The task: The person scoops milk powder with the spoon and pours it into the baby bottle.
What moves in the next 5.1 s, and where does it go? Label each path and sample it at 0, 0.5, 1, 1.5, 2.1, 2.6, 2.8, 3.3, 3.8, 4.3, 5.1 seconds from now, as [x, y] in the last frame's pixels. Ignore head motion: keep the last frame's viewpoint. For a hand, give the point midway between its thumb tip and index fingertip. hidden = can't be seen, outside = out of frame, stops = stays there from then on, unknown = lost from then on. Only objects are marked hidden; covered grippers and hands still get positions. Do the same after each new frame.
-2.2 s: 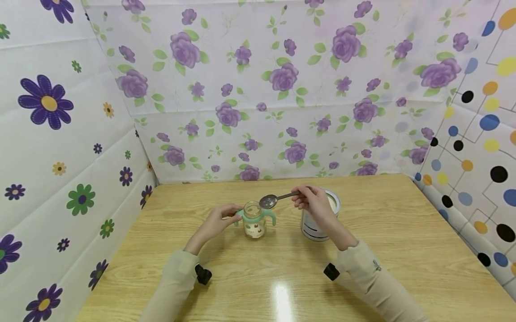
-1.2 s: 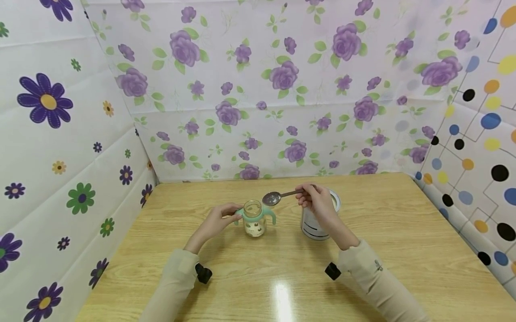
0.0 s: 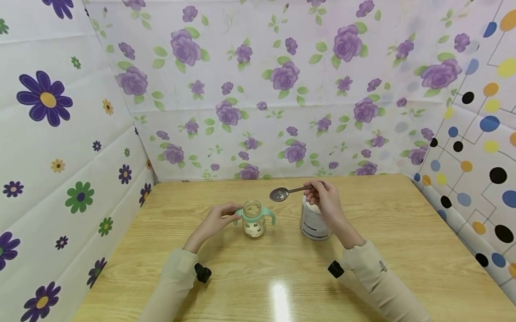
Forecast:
dark brown spoon: [291, 191] [296, 188] [300, 187] [307, 187] [314, 189] [317, 191] [318, 192] [326, 193] [329, 191] [329, 190] [329, 201]
right hand: [304, 182] [310, 180] [314, 179] [321, 178] [328, 178] [330, 178] [332, 179] [337, 178] [337, 177] [329, 182] [330, 190]

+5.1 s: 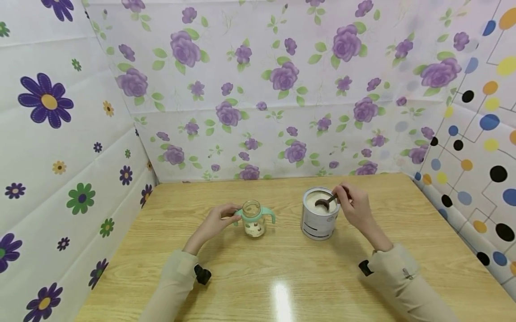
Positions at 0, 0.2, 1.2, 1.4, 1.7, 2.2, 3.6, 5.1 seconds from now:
dark brown spoon: [329, 200] [326, 202] [333, 197] [333, 197] [334, 196] [335, 197] [334, 193] [328, 189]
right hand: [330, 189] [332, 188] [340, 190] [342, 189] [343, 188] [346, 188] [345, 184] [340, 179]

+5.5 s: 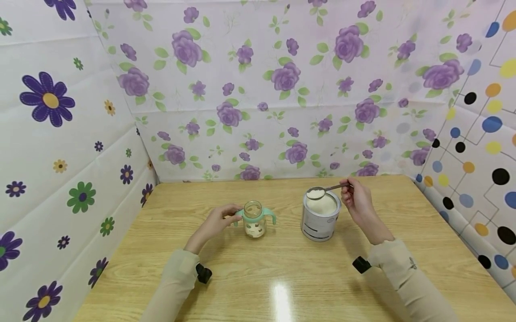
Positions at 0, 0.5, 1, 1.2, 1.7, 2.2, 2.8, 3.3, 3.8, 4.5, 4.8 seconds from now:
dark brown spoon: [327, 189] [324, 189] [321, 188] [319, 188] [316, 187] [311, 187] [304, 188] [299, 187] [294, 189] [288, 193] [284, 194]
right hand: [340, 178] [337, 177] [333, 177] [331, 177] [327, 176] [323, 176] [316, 176] [310, 176] [306, 177] [299, 179] [295, 181]

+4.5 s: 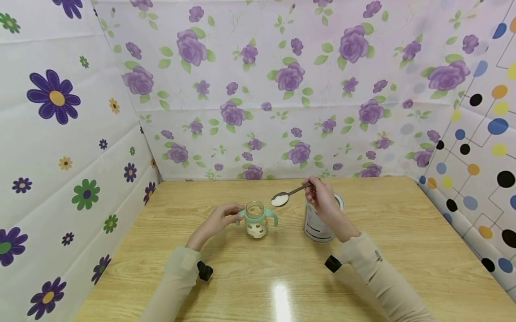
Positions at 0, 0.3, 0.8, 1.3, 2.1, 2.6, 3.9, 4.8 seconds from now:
dark brown spoon: [291, 193] [287, 194] [281, 196] [279, 197] [277, 197] [275, 197] [265, 203] [262, 212]
right hand: [302, 179] [299, 181] [292, 184] [289, 184] [287, 186] [285, 186] [270, 197] [259, 219]

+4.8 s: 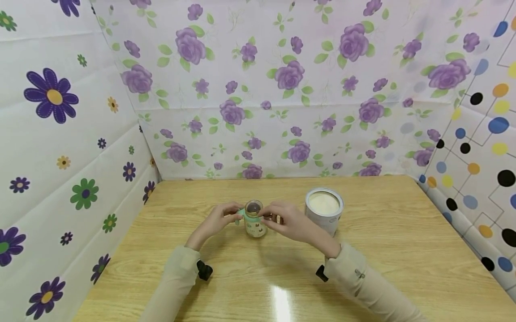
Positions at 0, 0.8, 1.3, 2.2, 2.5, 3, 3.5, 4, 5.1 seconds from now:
dark brown spoon: [261, 211] [264, 206] [271, 198] [273, 200] [276, 199] [279, 197] [282, 197] [284, 198] [290, 196]
right hand: [258, 218] [264, 205] [277, 190] [282, 187] [285, 186] [288, 185] [292, 183] [293, 184] [300, 182]

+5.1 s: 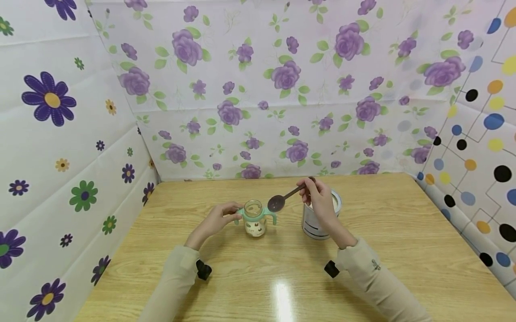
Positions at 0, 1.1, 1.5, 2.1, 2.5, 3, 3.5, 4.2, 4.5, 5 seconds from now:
dark brown spoon: [288, 195] [295, 192] [297, 191] [301, 190] [303, 188] [308, 186] [311, 187] [315, 187] [317, 187] [321, 185]
right hand: [298, 181] [306, 178] [307, 178] [311, 177] [314, 175] [319, 174] [322, 173] [325, 173] [327, 173] [332, 172]

